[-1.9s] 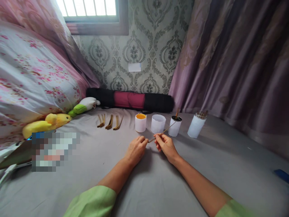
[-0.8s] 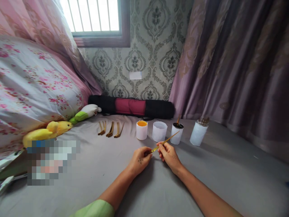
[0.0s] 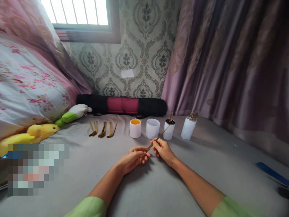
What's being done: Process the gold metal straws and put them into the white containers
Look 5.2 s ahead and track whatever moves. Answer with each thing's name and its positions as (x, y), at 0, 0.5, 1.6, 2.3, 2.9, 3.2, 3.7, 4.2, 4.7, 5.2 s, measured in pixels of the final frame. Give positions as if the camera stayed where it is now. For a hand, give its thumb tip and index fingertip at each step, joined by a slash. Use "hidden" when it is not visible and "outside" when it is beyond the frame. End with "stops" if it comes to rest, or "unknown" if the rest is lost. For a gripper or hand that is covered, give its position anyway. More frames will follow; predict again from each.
gold metal straw: (158, 137) (157, 139) (158, 139) (159, 139) (177, 120) (181, 113) (179, 113) (177, 115) (172, 117) (171, 120)
left hand: (148, 154)/(150, 149) (148, 156)/(150, 152) (146, 155)/(149, 151) (145, 154)/(147, 150) (138, 146)/(140, 144) stops
right hand: (153, 141)/(151, 143) (156, 139)/(154, 140) (170, 124)/(168, 128) (173, 125)/(171, 127) (192, 107)/(189, 109) (197, 100)/(193, 103) (191, 97)/(188, 101) (182, 102)/(180, 104) (177, 108)/(174, 110) (175, 111)/(172, 114)

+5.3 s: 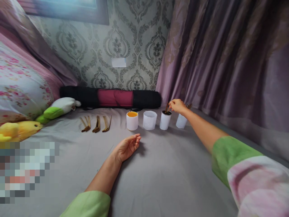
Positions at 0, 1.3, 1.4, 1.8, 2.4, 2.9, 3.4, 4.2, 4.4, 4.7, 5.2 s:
right hand: (170, 103)/(168, 105) (167, 104)/(166, 107) (167, 104)/(166, 107) (169, 102)/(167, 105) (172, 101)/(170, 104) (169, 106)/(167, 110) (158, 120)/(157, 125) (149, 130)/(148, 135) stops

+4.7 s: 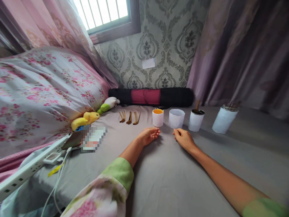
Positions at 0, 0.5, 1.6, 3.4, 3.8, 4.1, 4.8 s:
gold metal straw: (139, 118) (139, 118) (139, 119) (141, 118) (144, 120) (146, 121) (151, 124)
left hand: (159, 129)/(159, 130) (140, 123)/(141, 123) (136, 124)/(137, 122) (141, 121)/(140, 123) (145, 122)/(146, 121) (147, 123)/(148, 121) (154, 128)/(155, 125)

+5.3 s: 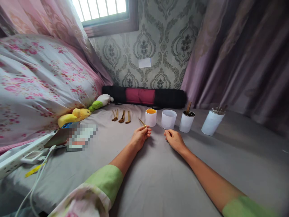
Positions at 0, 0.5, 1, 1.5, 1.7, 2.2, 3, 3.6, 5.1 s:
gold metal straw: (143, 124) (141, 118) (150, 115) (163, 116) (168, 119) (172, 125) (173, 128) (174, 128) (172, 128)
left hand: (148, 129)/(150, 127) (150, 128)/(150, 125) (154, 131)/(156, 129) (156, 134)/(160, 132) (157, 134)/(160, 132) (155, 135)/(160, 133) (154, 136)/(158, 133) (156, 132)/(158, 133) (160, 140)/(163, 139)
right hand: (166, 131)/(164, 136) (167, 131)/(164, 134) (167, 130)/(165, 132) (166, 130)/(163, 130) (164, 131)/(162, 130) (164, 130)/(161, 129) (165, 130)/(163, 131) (168, 129)/(166, 130) (168, 130)/(166, 132)

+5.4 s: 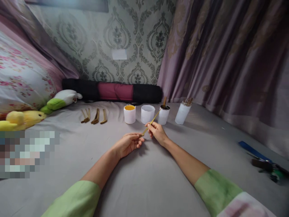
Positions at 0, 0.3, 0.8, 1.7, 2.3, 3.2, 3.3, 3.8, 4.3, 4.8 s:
gold metal straw: (151, 123) (151, 124) (151, 126) (151, 125) (150, 125) (165, 109) (167, 106) (176, 97) (176, 98) (171, 100)
left hand: (140, 137)/(143, 135) (140, 137)/(143, 135) (140, 137)/(142, 135) (139, 137)/(142, 135) (139, 136)/(141, 134) (134, 132)/(136, 131) stops
right hand: (148, 124)/(146, 126) (152, 122)/(149, 124) (158, 117)/(154, 120) (164, 113)/(161, 114) (163, 111)/(161, 114) (179, 95)/(177, 98) (182, 91)/(179, 95) (191, 82)/(188, 85) (185, 84)/(183, 87) (177, 87)/(176, 90)

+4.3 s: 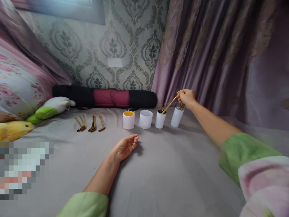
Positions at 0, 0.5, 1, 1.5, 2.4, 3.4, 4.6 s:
gold metal straw: (171, 103) (167, 105) (164, 108) (162, 109) (162, 110) (162, 109) hidden
right hand: (179, 91)/(177, 94) (172, 93)/(171, 96) (166, 98)/(166, 101) (164, 102)/(163, 104) (164, 103)/(162, 106) (164, 104)/(163, 106) (165, 109)/(164, 112)

